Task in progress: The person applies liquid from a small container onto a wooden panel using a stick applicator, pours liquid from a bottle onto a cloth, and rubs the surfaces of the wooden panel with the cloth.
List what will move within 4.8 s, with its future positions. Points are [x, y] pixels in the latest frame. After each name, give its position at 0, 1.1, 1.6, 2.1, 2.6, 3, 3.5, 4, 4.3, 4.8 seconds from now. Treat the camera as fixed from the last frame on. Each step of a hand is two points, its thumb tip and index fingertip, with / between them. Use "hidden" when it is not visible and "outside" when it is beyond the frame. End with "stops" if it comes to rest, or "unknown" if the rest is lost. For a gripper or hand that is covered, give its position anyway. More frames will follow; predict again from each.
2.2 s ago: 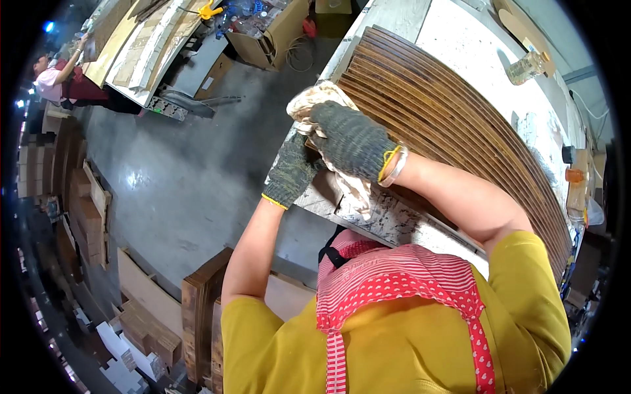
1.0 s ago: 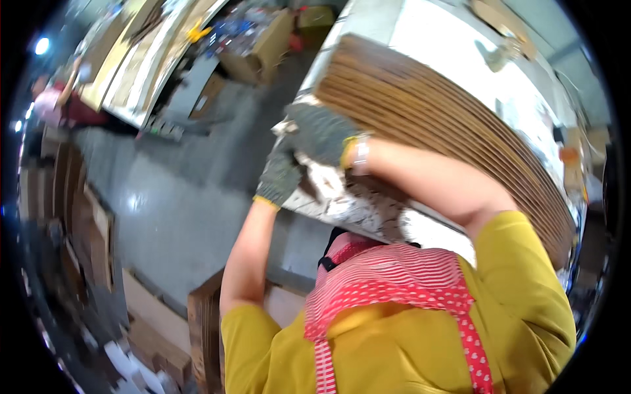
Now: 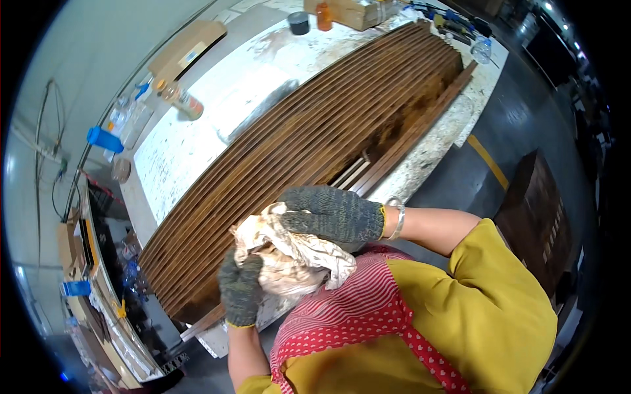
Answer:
stained cream cloth: [286, 251] [342, 125] [266, 184] [337, 141] [421, 126] [396, 153] [359, 140] [345, 151] [339, 161] [324, 174]
clear plastic bottle with orange cap: [181, 100] [181, 100] [181, 100] [181, 100] [181, 100] [179, 106] [203, 136] [276, 164] [255, 183] [242, 219]
left hand: [257, 259]/[251, 243] [157, 149]/[159, 134] [191, 167]/[228, 150] [156, 137]/[153, 134] [188, 92]/[157, 106] [176, 96]/[170, 99] [222, 157]/[190, 121] [274, 165]/[284, 131] [263, 179]/[275, 153] [259, 222]/[264, 186]
right hand: [305, 243]/[278, 228] [332, 116]/[339, 65] [296, 167]/[285, 154] [348, 140]/[321, 142] [447, 123]/[430, 109] [412, 148]/[403, 138] [380, 135]/[369, 117] [365, 139]/[346, 131] [369, 131]/[338, 127] [350, 139]/[319, 139]

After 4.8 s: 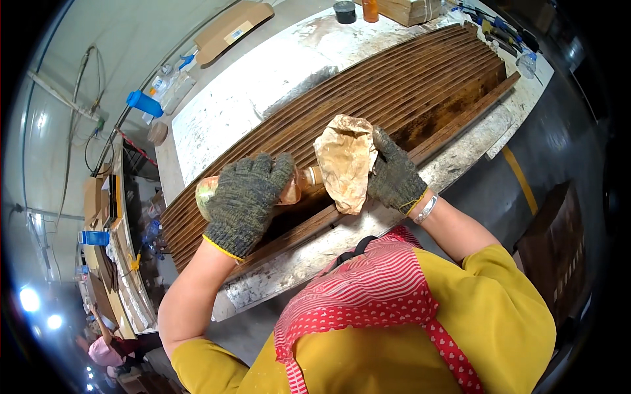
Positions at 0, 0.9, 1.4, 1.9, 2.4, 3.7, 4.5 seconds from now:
stained cream cloth: [346, 161] [455, 173] [432, 170] [411, 142] [272, 200] [209, 248] [173, 243]
clear plastic bottle with orange cap: [258, 190] [200, 114] stops
long brown wooden panel: [360, 195] [360, 195] [360, 195] [300, 225] hidden hidden hidden
left hand: [275, 196]/[284, 162] [208, 108]/[187, 107] [257, 268]/[238, 238] [238, 270]/[201, 258] [208, 276]/[191, 265] [212, 275]/[190, 264] [201, 268]/[183, 256]
right hand: [376, 130]/[346, 126] [499, 177]/[481, 155] [449, 153]/[438, 143] [437, 123]/[414, 118] [297, 209]/[270, 203] [221, 252]/[210, 247] [176, 259]/[174, 260]

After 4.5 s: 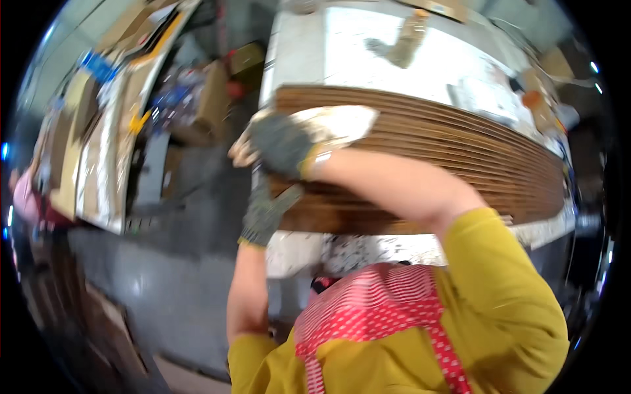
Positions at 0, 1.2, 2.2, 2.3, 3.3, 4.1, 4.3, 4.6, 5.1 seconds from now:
stained cream cloth: [276, 133] [298, 131] [307, 92] [320, 91] [326, 95] [285, 111] [307, 111] [325, 106] [329, 92]
left hand: [299, 194]/[265, 159] [272, 108]/[277, 99] [269, 103]/[275, 98] [272, 102]/[277, 96] [268, 103]/[272, 96] [276, 116]/[269, 105] [264, 111]/[265, 99] [256, 107]/[261, 97] [253, 113]/[256, 106]
right hand: [262, 157]/[256, 156] [294, 140]/[289, 135] [293, 94]/[289, 90] [301, 88]/[293, 89] [331, 98]/[327, 94] [290, 131]/[285, 112] [306, 133]/[302, 110] [325, 115]/[310, 109] [283, 97]/[274, 87]

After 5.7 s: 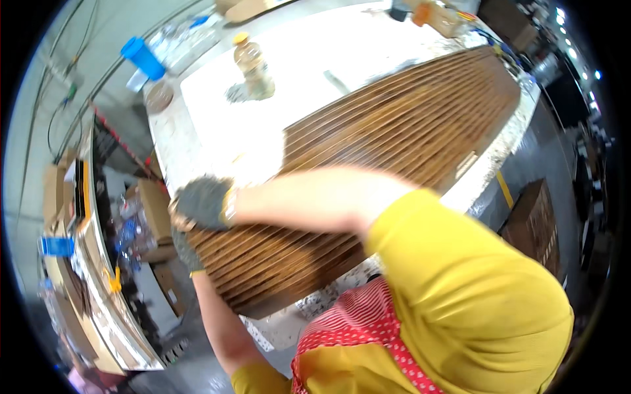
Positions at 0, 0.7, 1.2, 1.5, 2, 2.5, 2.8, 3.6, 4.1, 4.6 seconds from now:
stained cream cloth: [227, 175] [446, 89] [388, 109] [308, 154] [321, 138] [324, 138] [373, 109] [430, 104] [395, 121] [399, 118]
left hand: [191, 225]/[186, 214] [217, 179]/[213, 172] [216, 182]/[214, 172] [210, 186]/[214, 171] [215, 182]/[214, 172] [222, 178]/[217, 172] [213, 185]/[217, 170] [197, 192]/[200, 177] [201, 190]/[202, 176] [206, 185]/[208, 170]
right hand: [194, 216]/[192, 211] [446, 82]/[447, 70] [391, 116]/[385, 106] [317, 162]/[304, 159] [326, 151]/[315, 139] [326, 143]/[322, 134] [372, 113]/[364, 95] [427, 122]/[420, 99] [403, 122]/[397, 123] [394, 125]/[384, 121]

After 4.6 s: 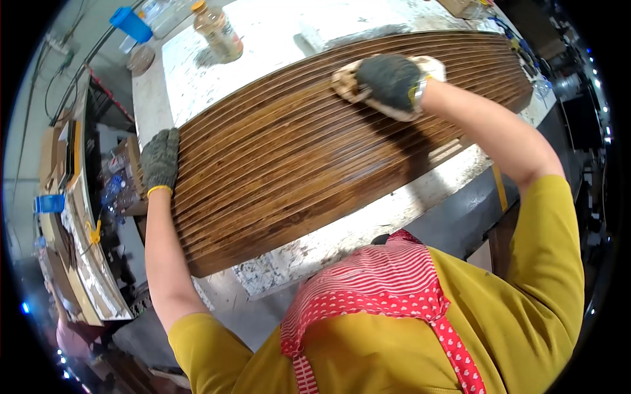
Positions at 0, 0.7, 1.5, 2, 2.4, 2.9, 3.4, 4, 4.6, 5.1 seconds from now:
stained cream cloth: [365, 87] [369, 131] [332, 153] [476, 150] [435, 193] [429, 203] [470, 171] [294, 119] [362, 79] [358, 78]
stack of brown wooden panels: [345, 133] [345, 133] [345, 133] [345, 133] [360, 128] [356, 150] [340, 160] stops
long brown wooden panel: hidden hidden hidden hidden hidden hidden hidden hidden [320, 99] [306, 103]
left hand: [168, 144]/[172, 130] [169, 143]/[172, 129] [170, 143]/[176, 127] [235, 104]/[250, 86] [316, 81]/[307, 71] [308, 109]/[321, 105] [159, 203]/[167, 185] [185, 185]/[182, 175] [240, 143]/[226, 143] [223, 141]/[225, 131]
right hand: [357, 94]/[347, 89] [381, 147]/[369, 127] [358, 173]/[341, 163] [477, 157]/[477, 142] [429, 183]/[426, 171] [431, 181]/[426, 169] [479, 156]/[465, 141] [296, 127]/[283, 112] [359, 73]/[358, 54] [350, 75]/[338, 64]

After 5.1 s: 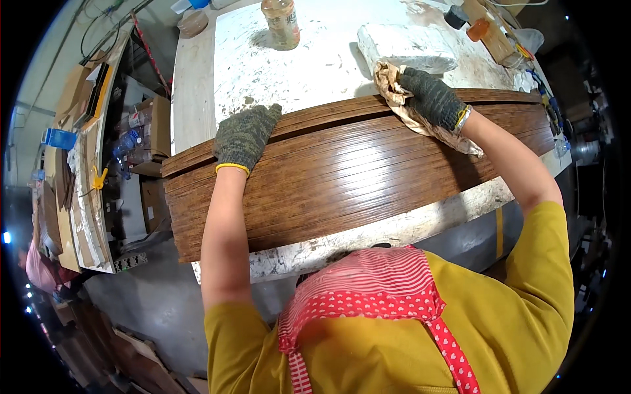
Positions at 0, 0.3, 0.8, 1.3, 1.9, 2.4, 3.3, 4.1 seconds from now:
stained cream cloth: [402, 98] [327, 114] [352, 111] [402, 113] [322, 120] [317, 117] [411, 106] [389, 129]
left hand: [261, 122]/[265, 113] [273, 113]/[262, 113] [268, 118]/[265, 115] [272, 114]/[261, 119] [266, 118]/[260, 123] [269, 113]/[260, 115] [402, 152]/[396, 131] [362, 97]/[348, 88]
right hand: [395, 94]/[388, 80] [335, 114]/[327, 108] [338, 121]/[327, 106] [388, 97]/[388, 88] [324, 133]/[326, 124] [317, 127]/[320, 122] [452, 100]/[425, 88] [405, 111]/[383, 94]

